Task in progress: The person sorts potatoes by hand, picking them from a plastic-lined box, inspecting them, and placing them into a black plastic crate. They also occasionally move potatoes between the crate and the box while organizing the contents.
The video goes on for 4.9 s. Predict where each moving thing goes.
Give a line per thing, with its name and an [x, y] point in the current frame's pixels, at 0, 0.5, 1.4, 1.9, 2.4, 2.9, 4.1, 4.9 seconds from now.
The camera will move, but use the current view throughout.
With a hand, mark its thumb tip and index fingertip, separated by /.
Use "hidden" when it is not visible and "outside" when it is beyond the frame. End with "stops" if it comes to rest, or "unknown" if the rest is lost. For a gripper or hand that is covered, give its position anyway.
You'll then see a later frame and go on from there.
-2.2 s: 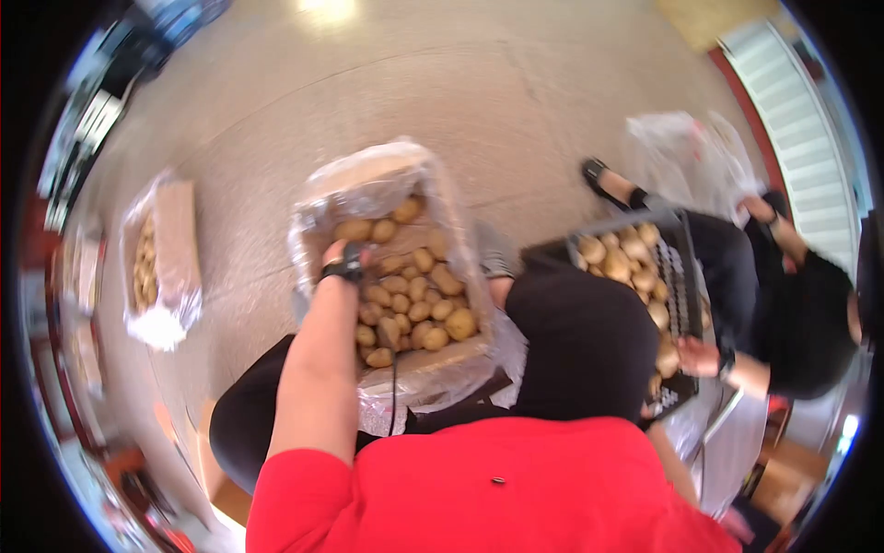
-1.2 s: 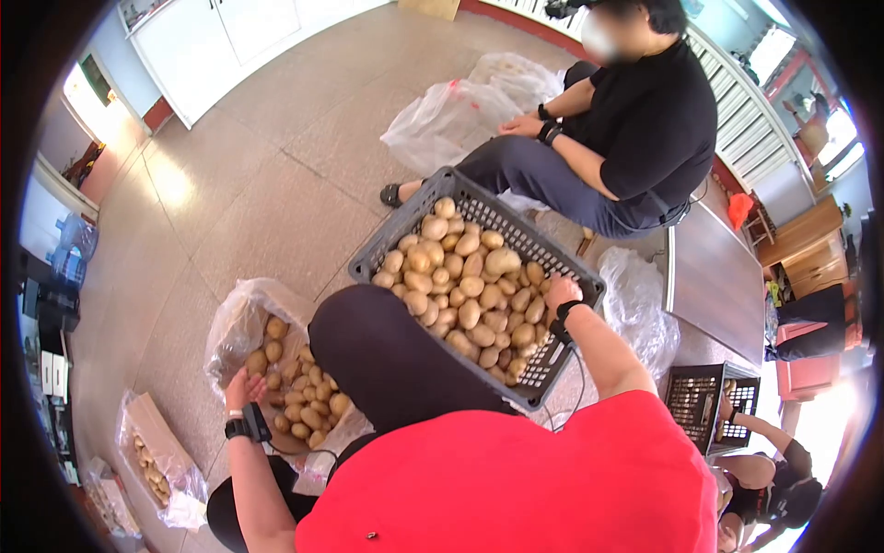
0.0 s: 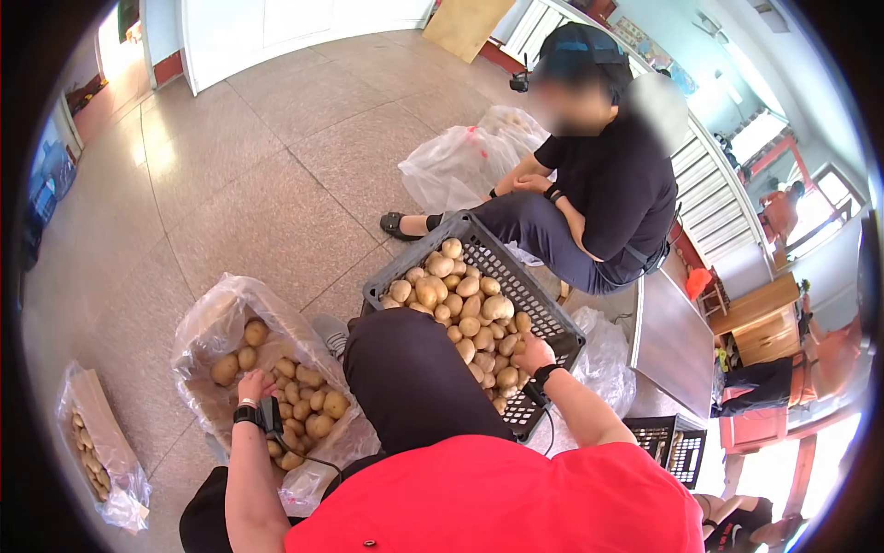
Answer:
large oval potato: hidden hidden hidden [483, 336] [423, 268] [294, 275] [291, 380] [265, 350]
left hand: [260, 370]/[259, 366] [262, 370]/[261, 367] [262, 377]/[258, 375] [272, 358]/[270, 355] [336, 282]/[323, 254] [320, 282]/[307, 264] [278, 381]/[282, 377] [298, 376]/[300, 375]
right hand: [517, 356]/[525, 338] [509, 356]/[514, 339] [496, 353]/[500, 335] [485, 345]/[488, 329] [428, 259]/[434, 257] [377, 239]/[363, 243] [502, 345]/[509, 323] [491, 339]/[501, 324]

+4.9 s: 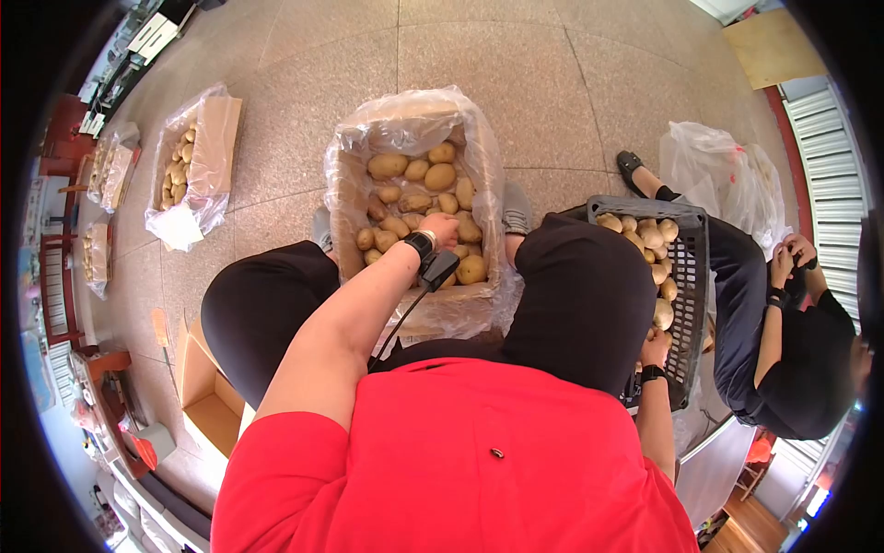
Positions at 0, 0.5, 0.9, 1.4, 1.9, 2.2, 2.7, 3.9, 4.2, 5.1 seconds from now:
yellow-brown potato: hidden [664, 204] [483, 198] hidden hidden hidden hidden hidden hidden hidden
plump yellow potato: hidden hidden hidden hidden hidden hidden [644, 260] hidden hidden [436, 207]
left hand: [459, 221]/[460, 221] [616, 155]/[617, 160] [497, 186]/[493, 187] [439, 248]/[431, 236] [412, 288]/[412, 279] [422, 279]/[419, 268] [561, 180]/[556, 164] [424, 291]/[431, 266] [424, 278]/[413, 260] [428, 210]/[423, 205]
right hand: [639, 335]/[653, 330] [661, 222]/[659, 201] [658, 227]/[655, 216] [630, 349]/[646, 333] [646, 345]/[660, 330] [644, 347]/[660, 331] [662, 288]/[669, 270] [630, 358]/[639, 354] stops

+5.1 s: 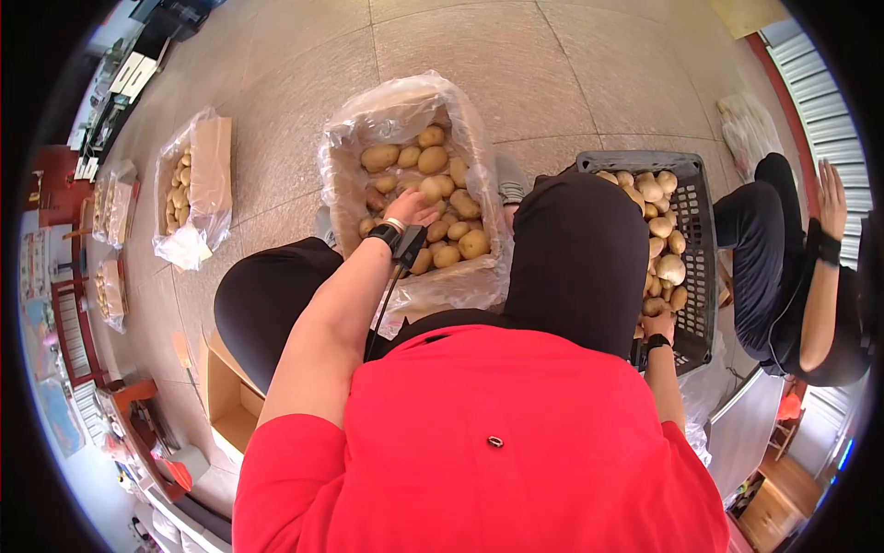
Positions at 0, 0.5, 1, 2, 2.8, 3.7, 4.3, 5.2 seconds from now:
plump yellow potato: [432, 189] [446, 165] stops
round pale potato: hidden hidden hidden hidden hidden [656, 196] [430, 178] hidden
left hand: [423, 192]/[418, 188] [456, 207]/[454, 200] [541, 146]/[546, 131] [385, 242]/[373, 227] [385, 252]/[378, 245] [544, 129]/[538, 113] [438, 172]/[437, 164] [407, 266]/[393, 255]
right hand: [646, 320]/[663, 312] [653, 316]/[656, 317] [670, 155]/[651, 143] [636, 281]/[654, 263] [616, 295]/[632, 273] [645, 209]/[653, 185] [645, 223]/[654, 206] [624, 332]/[635, 330]

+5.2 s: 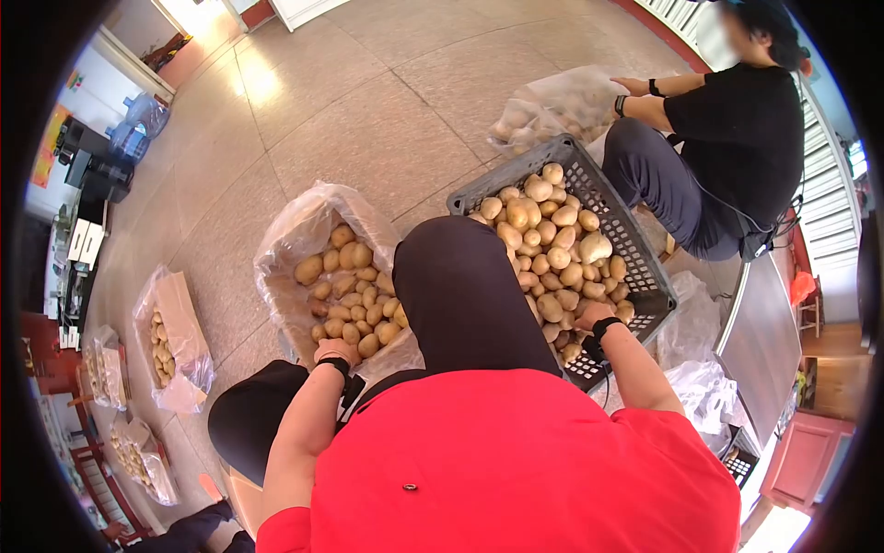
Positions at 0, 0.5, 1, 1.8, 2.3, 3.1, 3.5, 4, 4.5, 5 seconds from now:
oval brown potato: hidden hidden [587, 296] [354, 181] [323, 296] [324, 297] [324, 297] hidden hidden hidden
oblong tan potato: hidden hidden hidden hidden hidden hidden hidden [601, 309] [396, 181] [336, 270]
left hand: [356, 353]/[344, 348] [359, 354]/[349, 345] [324, 333]/[323, 332] [320, 176]/[334, 158] [333, 300]/[323, 298] [329, 331]/[330, 329] [324, 322]/[316, 317] [348, 290]/[339, 278] [319, 219]/[342, 206] [335, 265]/[336, 255]
right hand: [576, 325]/[587, 317] [576, 328]/[581, 319] [572, 312]/[586, 302] [336, 207]/[327, 169] [563, 265]/[572, 255] [604, 310]/[615, 300] [612, 321]/[623, 307] [599, 312]/[611, 302] [395, 207]/[388, 174] [487, 180]/[489, 165]

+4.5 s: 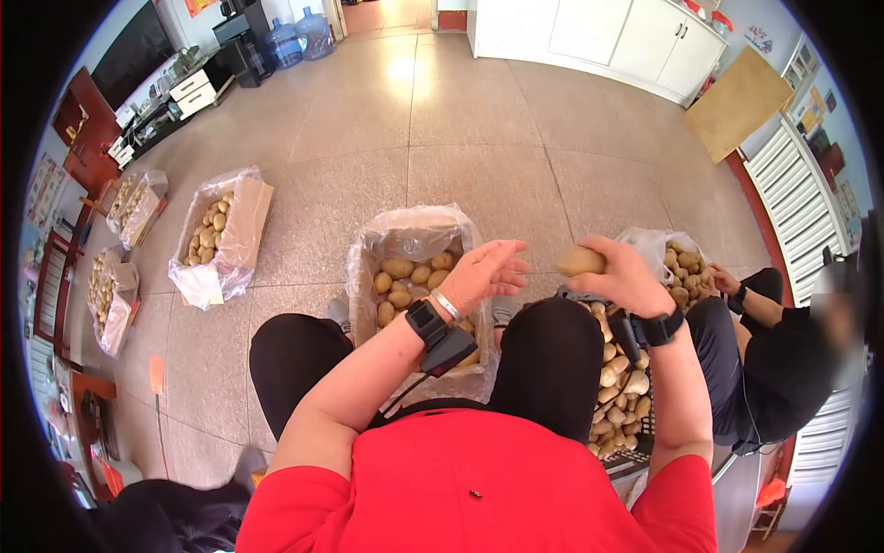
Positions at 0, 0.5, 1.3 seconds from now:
oblong tan potato: [580, 261] [447, 288] [410, 302]
left hand: [510, 249]/[522, 250] [452, 284]/[455, 276] [403, 322]/[399, 310]
right hand: [580, 280]/[581, 254] [613, 292]/[618, 282] [586, 449]/[596, 447]

